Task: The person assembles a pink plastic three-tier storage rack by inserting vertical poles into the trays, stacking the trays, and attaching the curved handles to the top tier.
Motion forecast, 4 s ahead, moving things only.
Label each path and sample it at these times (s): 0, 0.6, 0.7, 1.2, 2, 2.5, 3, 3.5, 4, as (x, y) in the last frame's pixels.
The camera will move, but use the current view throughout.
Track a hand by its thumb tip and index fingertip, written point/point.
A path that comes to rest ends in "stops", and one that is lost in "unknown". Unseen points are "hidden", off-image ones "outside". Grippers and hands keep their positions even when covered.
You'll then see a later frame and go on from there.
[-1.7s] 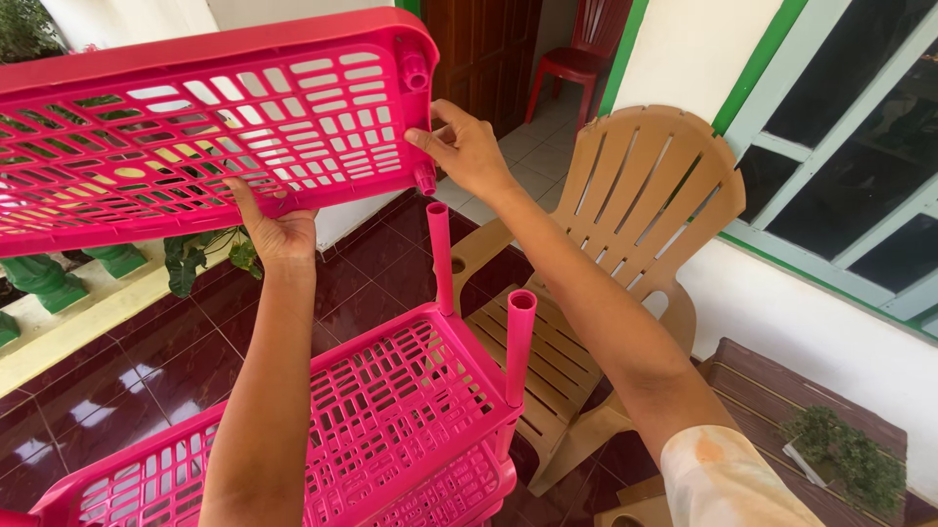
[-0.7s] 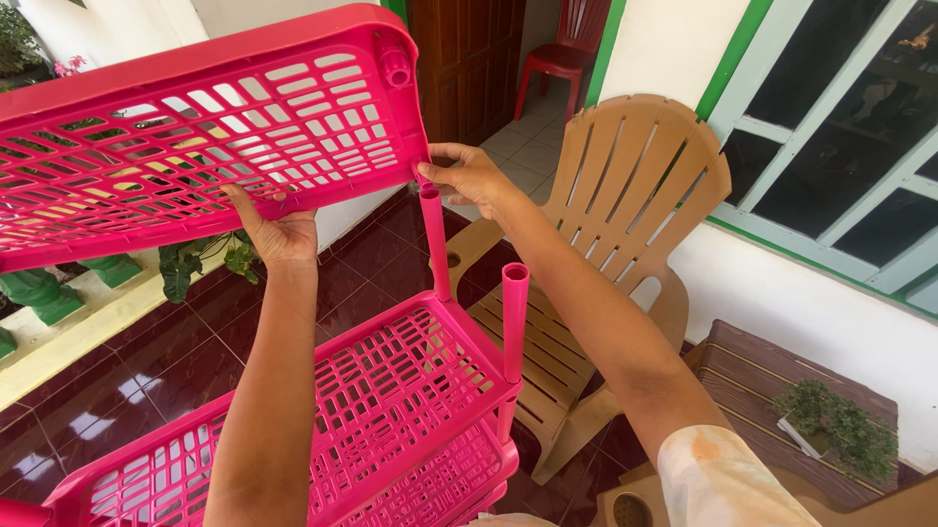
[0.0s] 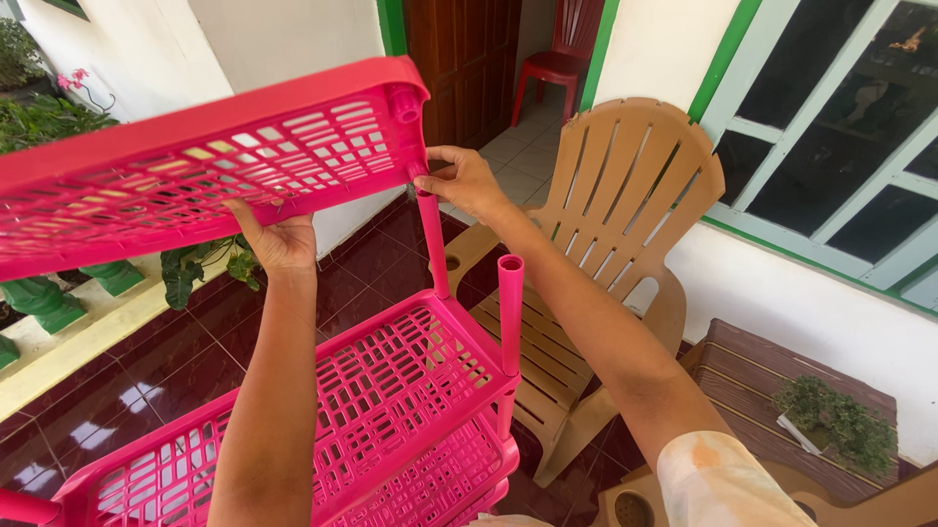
pink perforated plastic tray: (191, 176) (205, 216) (211, 234) (215, 259) (193, 280) (190, 313) (208, 312) (248, 307) (265, 321)
left hand: (225, 202)/(250, 170) (248, 207)/(259, 183) (251, 216)/(261, 191) (244, 255)/(262, 227) (290, 307)/(289, 255) (278, 286)/(292, 280) (286, 275)/(299, 271) (363, 271)/(360, 259) (382, 274)/(383, 270)
right hand: (417, 183)/(417, 157) (424, 185)/(425, 156) (420, 172)/(424, 157) (428, 158)/(423, 150) (431, 160)/(424, 145) (416, 187)/(420, 142) (479, 281)/(472, 237) (485, 253)/(470, 236) (489, 237)/(479, 215)

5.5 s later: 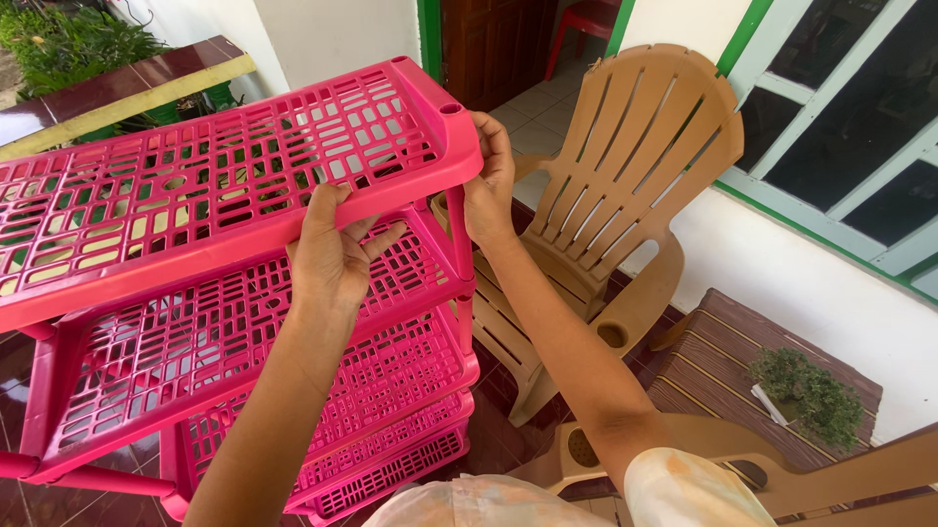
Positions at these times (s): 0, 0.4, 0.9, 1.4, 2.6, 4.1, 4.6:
pink perforated plastic tray: (198, 183) (189, 185) (175, 184) (178, 184) (168, 188) outside outside
left hand: (344, 186)/(341, 190) (336, 190)/(334, 194) (324, 199)/(319, 201) (325, 203)/(324, 204) (201, 348)/(219, 317) outside outside
right hand: (452, 150)/(465, 119) (444, 162)/(479, 108) (452, 177)/(449, 113) (439, 143)/(437, 109) (339, 151)/(357, 162) outside outside

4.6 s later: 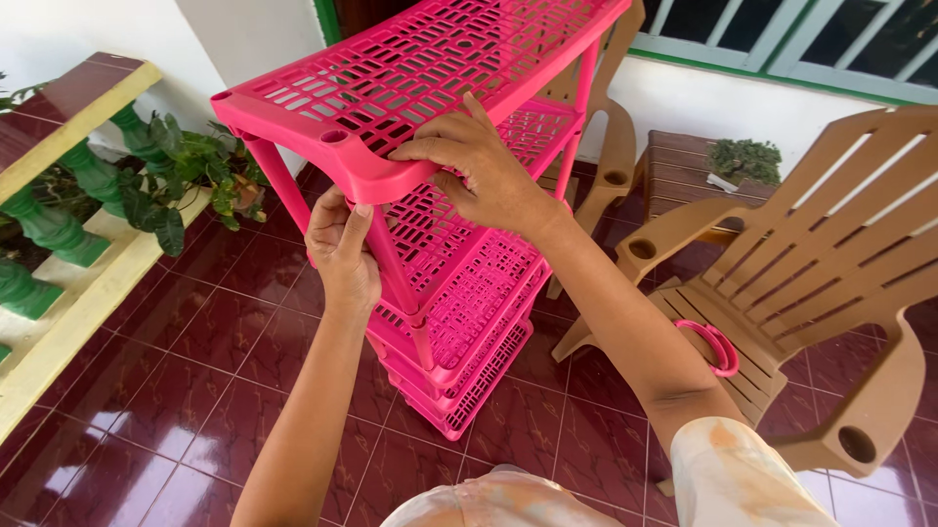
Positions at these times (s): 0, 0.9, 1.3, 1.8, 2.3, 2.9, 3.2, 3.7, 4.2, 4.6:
pink perforated plastic tray: (447, 62) (458, 70) (448, 71) (422, 82) (410, 83) (389, 67) (382, 67) (365, 81) (324, 79) (328, 88)
left hand: (365, 203)/(353, 189) (376, 183)/(368, 161) (400, 214)/(366, 166) (383, 207)/(370, 188) (396, 228)/(362, 181) (337, 209)/(341, 202) (276, 175)/(268, 154) (261, 171)/(237, 151) (240, 171)/(233, 140) (241, 172)/(252, 153)
right hand: (439, 182)/(399, 158) (458, 175)/(417, 143) (469, 184)/(423, 159) (458, 201)/(420, 181) (453, 208)/(419, 192) (330, 210)/(325, 147) (296, 227)/(268, 156) (219, 183)/(194, 125) (233, 168)/(196, 113) (237, 169)/(209, 128)

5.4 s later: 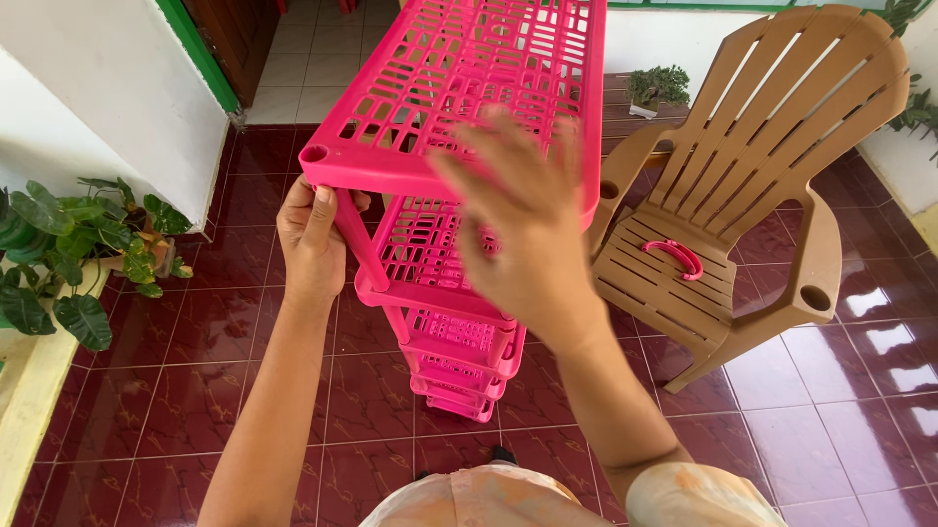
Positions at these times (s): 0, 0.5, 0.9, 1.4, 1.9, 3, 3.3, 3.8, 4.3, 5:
pink perforated plastic tray: (481, 66) (495, 76) (507, 79) (506, 71) outside stops
curved pink plastic handle: (689, 255) (689, 255) (689, 255) (689, 255) (689, 255) (689, 255) (689, 255) (689, 255) (689, 255) (698, 286)
left hand: (328, 186)/(342, 176) (319, 146)/(369, 159) (353, 149)/(328, 99) (345, 146)/(367, 143) (581, 198)/(555, 166) (715, 212)/(710, 200) (705, 218)/(700, 210) (675, 245)/(671, 240) (662, 276)/(660, 274) (664, 291)/(660, 290)
right hand: (475, 212)/(441, 161) (544, 222)/(582, 185) (535, 227)/(600, 183) (514, 231)/(590, 188) (555, 289)/(607, 195) (768, 236)/(772, 197) (744, 233)/(744, 202) (707, 276)/(710, 258) (670, 293)/(694, 272) (664, 308)/(666, 298)

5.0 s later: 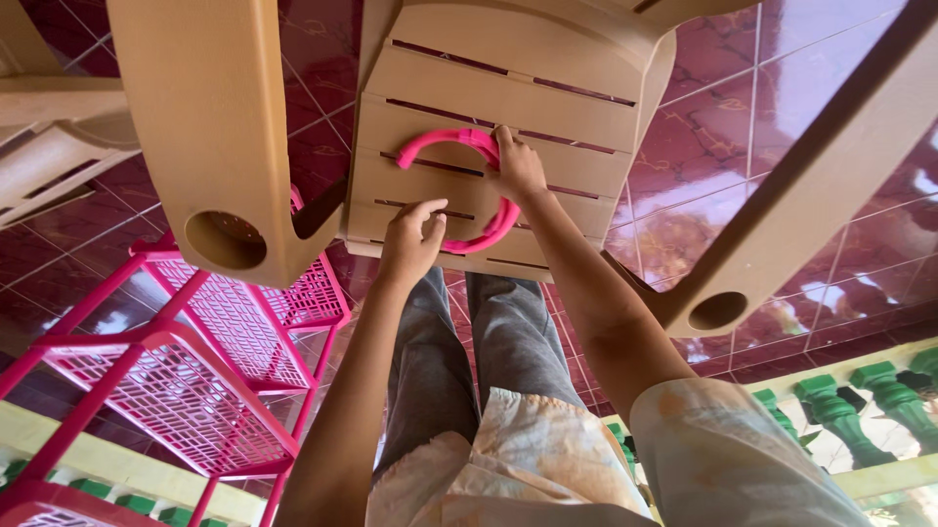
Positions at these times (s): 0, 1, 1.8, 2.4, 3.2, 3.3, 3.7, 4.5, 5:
curved pink plastic handle: (447, 136) outside hidden hidden hidden hidden hidden hidden hidden
left hand: (442, 216)/(441, 201) outside unknown
right hand: (492, 164)/(497, 135) outside unknown

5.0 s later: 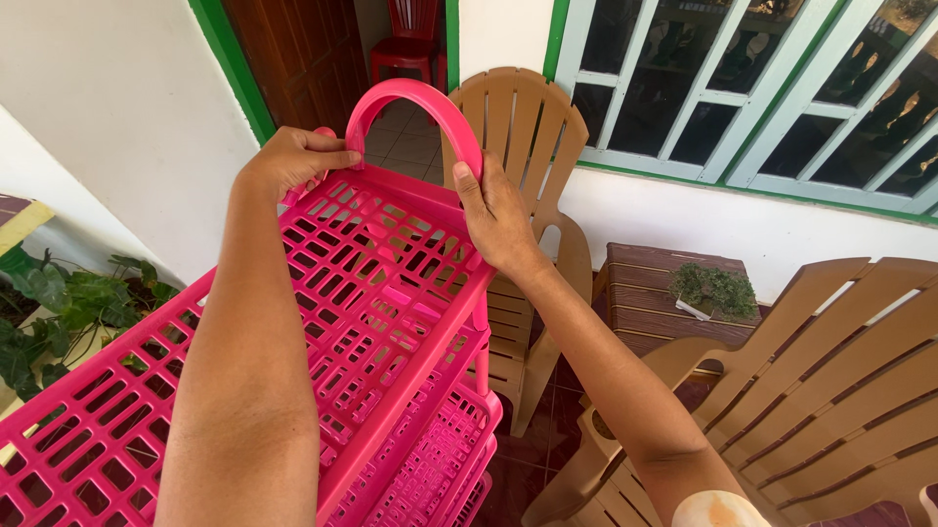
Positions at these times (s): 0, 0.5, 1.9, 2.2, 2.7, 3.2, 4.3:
curved pink plastic handle: (419, 92) (414, 95) (405, 101) (401, 108) (409, 95) (395, 108) (401, 100)
curved pink plastic handle: (319, 138) (316, 138) (311, 151) (287, 206) (317, 152) (312, 156) (301, 156)
left hand: (359, 159)/(353, 152) (363, 169)/(353, 162) (353, 179)/(340, 170) (352, 181)/(344, 170) (346, 183)/(341, 167) (338, 179)/(331, 167) (337, 176)/(327, 174)
right hand: (460, 166)/(461, 172) (452, 174)/(453, 177) (461, 188)/(458, 193) (457, 200)/(458, 191) (465, 192)/(462, 187) (454, 201)/(448, 181) (457, 202)/(453, 186)

